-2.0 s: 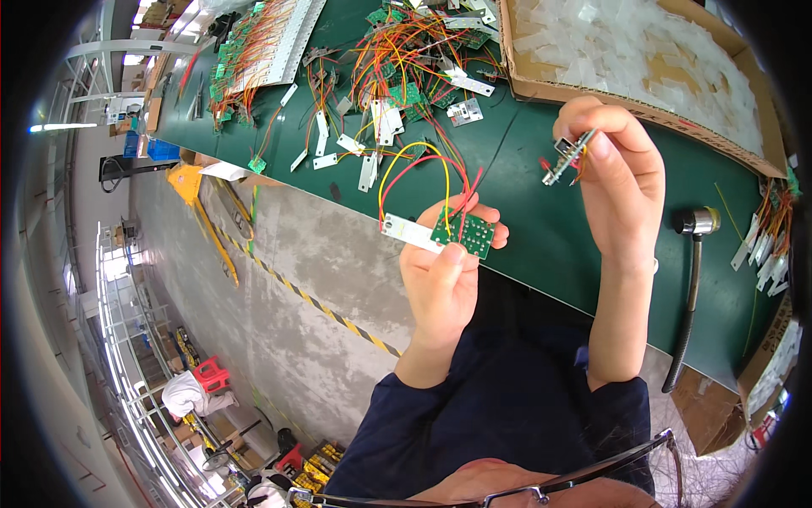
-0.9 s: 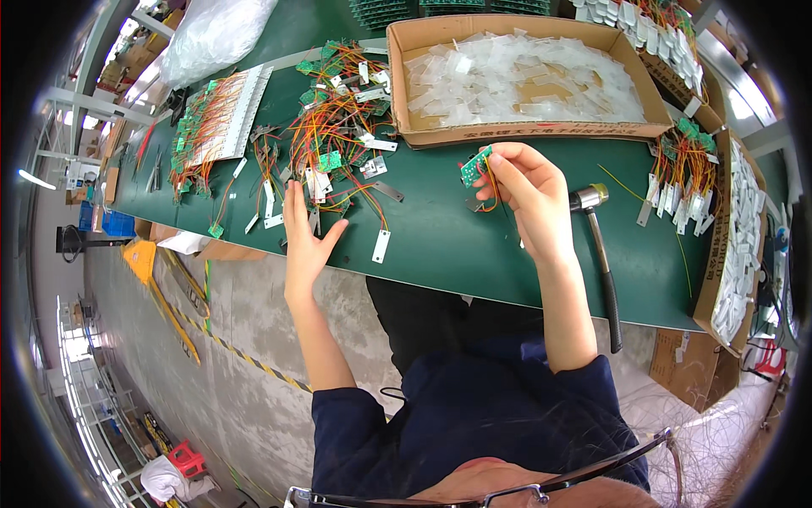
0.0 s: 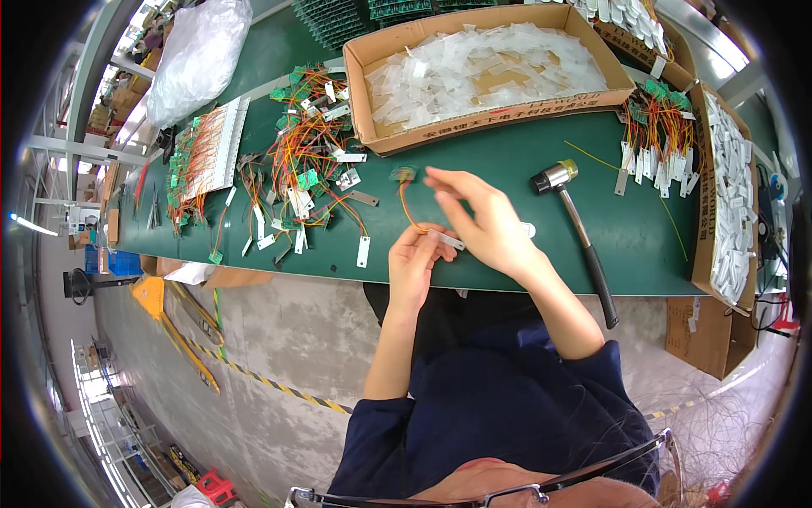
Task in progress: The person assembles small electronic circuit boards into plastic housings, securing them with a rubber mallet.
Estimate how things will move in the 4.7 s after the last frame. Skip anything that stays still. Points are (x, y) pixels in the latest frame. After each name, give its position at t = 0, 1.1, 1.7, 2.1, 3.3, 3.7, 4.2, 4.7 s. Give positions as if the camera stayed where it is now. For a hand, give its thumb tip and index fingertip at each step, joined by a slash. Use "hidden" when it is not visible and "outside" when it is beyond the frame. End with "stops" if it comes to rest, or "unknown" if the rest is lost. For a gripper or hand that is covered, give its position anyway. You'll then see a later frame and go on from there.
green circuit board wired to a white strip: (411, 216) (449, 213) (449, 214) (446, 214) (454, 235) (454, 232) (456, 220) (457, 214)
left hand: (435, 233)/(444, 229) (495, 238)/(502, 222) (494, 242)/(502, 229) (490, 246)/(501, 232) (474, 254)/(482, 242) (479, 242)/(482, 236) (478, 240)/(479, 220) (475, 240)/(489, 215)
right hand: (442, 198)/(433, 171) (522, 223)/(518, 215) (522, 241)/(522, 231) (517, 245)/(516, 231) (502, 241)/(509, 237) stops

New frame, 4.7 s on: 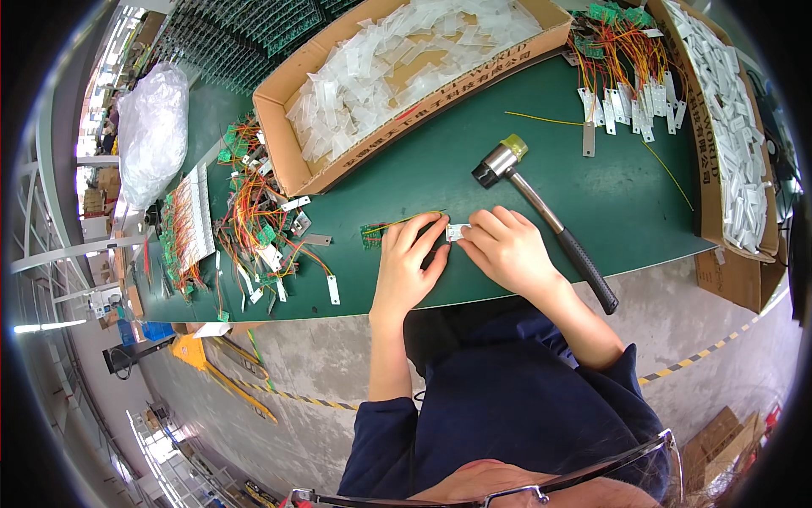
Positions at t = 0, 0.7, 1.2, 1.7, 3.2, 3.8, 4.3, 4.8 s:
green circuit board wired to a white strip: (411, 229) (412, 222) (415, 216) stops
white plastic housing: (461, 232) (464, 231) (477, 224) stops
clear plastic cover: hidden hidden hidden hidden (531, 224) (514, 245) (515, 264) (515, 264)
right hand: (467, 242)/(472, 238) (473, 240)/(471, 228) (401, 73)/(398, 69) (375, 99)/(372, 88) (532, 238)/(535, 215) (548, 250)/(534, 231) (528, 267)/(521, 252) (533, 272)/(523, 260)

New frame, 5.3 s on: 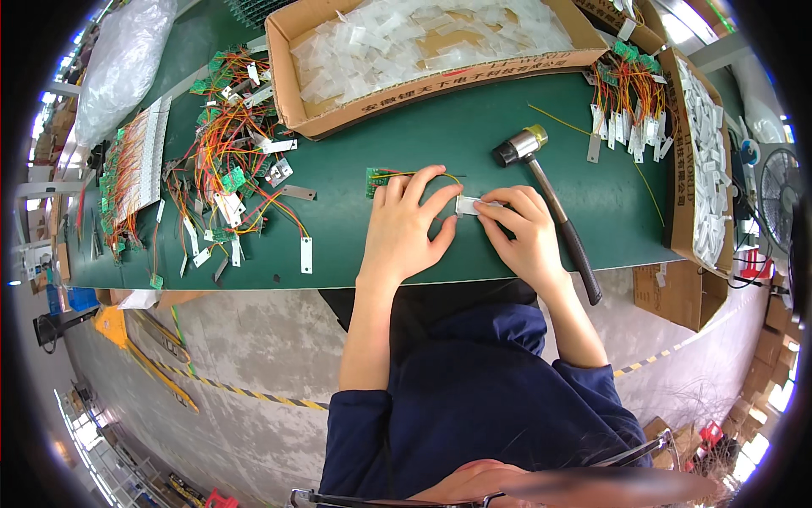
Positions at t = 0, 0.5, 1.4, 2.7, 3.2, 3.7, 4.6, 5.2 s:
green circuit board wired to a white strip: (416, 185) (416, 184) (417, 185) (418, 181) (418, 180) (416, 183) (632, 22) outside
white plastic housing: (476, 206) (475, 206) (480, 207) (480, 205) (480, 201) (476, 204) (649, 10) (630, 1)
clear plastic cover: (476, 204) (474, 205) (479, 207) (478, 205) (479, 201) (475, 203) (647, 10) (630, 1)
rubber mallet: (553, 201) (553, 201) (553, 201) (510, 236) (572, 185) (570, 191) stops
left hand: (447, 219)/(456, 192) (447, 220)/(456, 193) (450, 219)/(457, 191) (447, 217)/(452, 188) (450, 214)/(456, 183) (445, 217)/(453, 185) (419, 209)/(426, 184) (415, 203)/(421, 185)
right hand: (484, 218)/(481, 208) (485, 215)/(479, 205) (571, 237)/(584, 211) (554, 303)/(549, 269) (586, 239)/(595, 212) (499, 228)/(496, 205) (642, 8)/(644, 12) outside

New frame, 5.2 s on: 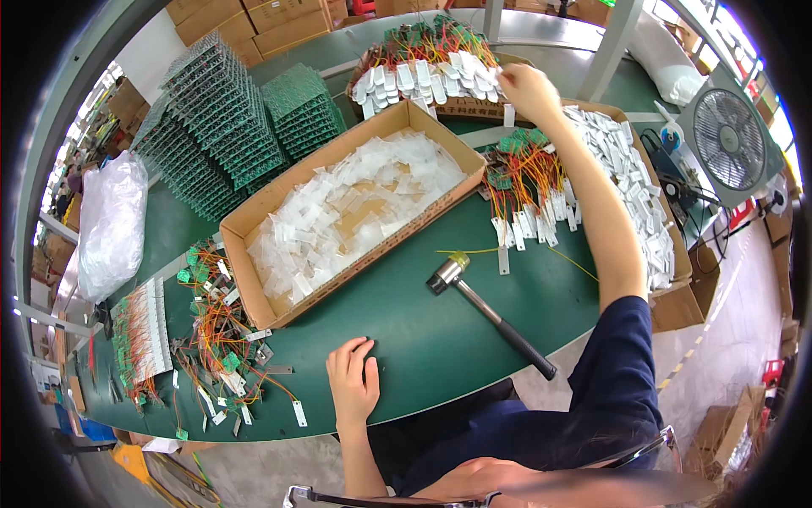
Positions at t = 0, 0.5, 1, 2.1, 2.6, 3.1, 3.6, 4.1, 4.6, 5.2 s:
green circuit board wired to a white strip: (279, 386) (279, 386) (279, 386) (288, 384) (291, 372) (292, 383) (337, 385) (348, 386) (343, 386) (340, 387)
white plastic housing: hidden hidden (599, 185) (386, 370) (384, 373) (383, 373) (384, 377) (389, 377) (388, 376) (381, 379)
circuit board wired to a grey-backed strip: (266, 371) (266, 371) (266, 371) (266, 371) (266, 371) (266, 371) (292, 378) (296, 376) (296, 376) (305, 374)
left hand: (370, 359)/(370, 344) (375, 352)/(372, 341) (381, 349)/(378, 340) (309, 408)/(299, 405) (309, 398)/(309, 376) (308, 391)/(300, 388) (364, 386)/(357, 380) (376, 381)/(368, 378) (375, 386)/(371, 384) (320, 388)/(314, 371)
right hand: (499, 78)/(500, 80) (620, 203)/(623, 200) (605, 180)/(606, 175) (398, 380)/(395, 373) (399, 380)/(392, 373) (398, 380)/(390, 373) (397, 383)/(383, 365) (398, 385)/(386, 374) (404, 384)/(385, 378) (393, 387)/(387, 381)

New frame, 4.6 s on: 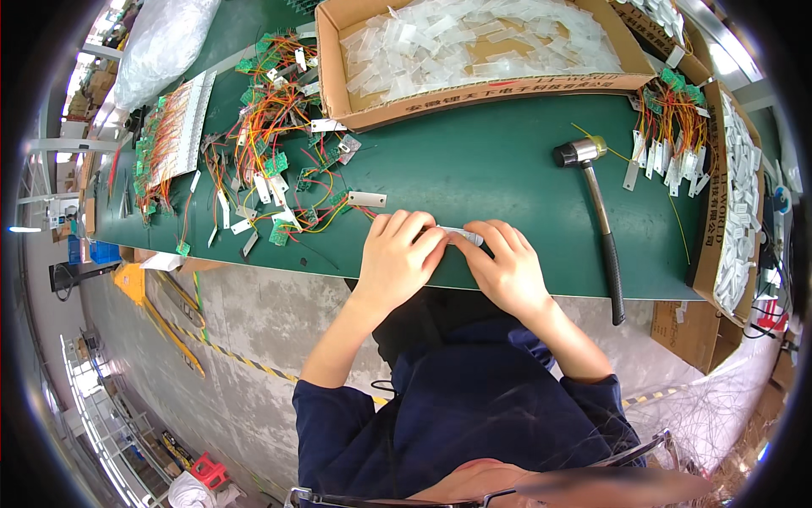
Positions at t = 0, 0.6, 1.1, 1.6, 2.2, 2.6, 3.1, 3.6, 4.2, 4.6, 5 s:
green circuit board wired to a white strip: (409, 226) (405, 226) (401, 211) (403, 230) (464, 144) (371, 93) (419, 199) (450, 208) (435, 220) (431, 222) (425, 231)
white plastic housing: (461, 236) (452, 236) (453, 231) (438, 190) (475, 78) (472, 104) (453, 224) (502, 234) (489, 245) (487, 245) (483, 238)
circuit board wired to a grey-backed strip: (351, 198) (362, 198) (351, 191) (380, 190) (426, 186) (436, 165) (323, 155) (330, 155) stops
left hand: (440, 241)/(438, 237) (372, 223)/(374, 198) (355, 220)/(346, 189) (394, 217)/(370, 174) (393, 198)/(378, 171) (465, 196)/(457, 170) (314, 176)/(311, 163) (300, 190)/(294, 160) (449, 253)/(463, 240) (454, 252)/(458, 239) (447, 244)/(457, 226)
right hand: (474, 253)/(459, 237) (461, 250)/(458, 242) (460, 233)/(476, 240) (452, 156)/(452, 198) (477, 52)/(453, 85) (496, 63)/(476, 95) (469, 246)/(482, 243) (501, 250)/(509, 242) (487, 262)/(488, 249) (485, 261)/(487, 248) (482, 253)/(485, 242)

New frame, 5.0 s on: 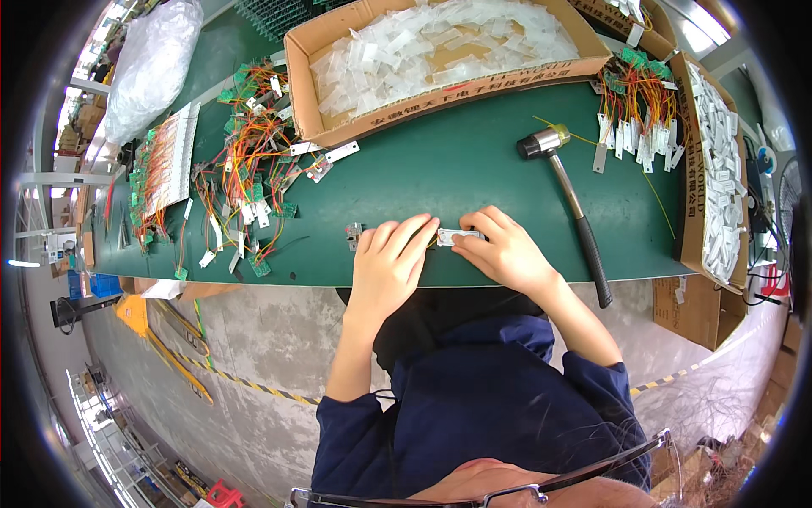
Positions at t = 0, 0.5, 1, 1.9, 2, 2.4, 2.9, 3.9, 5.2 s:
green circuit board wired to a white strip: (401, 236) (405, 242) (407, 250) (408, 225) (408, 222) (410, 221) stops
left hand: (425, 247)/(432, 228) (434, 254)/(435, 250) (433, 259)/(434, 253) (433, 256)/(440, 227) stops
right hand: (460, 252)/(461, 241) (459, 253)/(461, 241) (457, 252)/(461, 241) (457, 252)/(459, 241) (458, 253)/(459, 241) (461, 252)/(463, 240) (474, 237)/(475, 229) (435, 56)/(432, 46) (500, 232)/(504, 218)

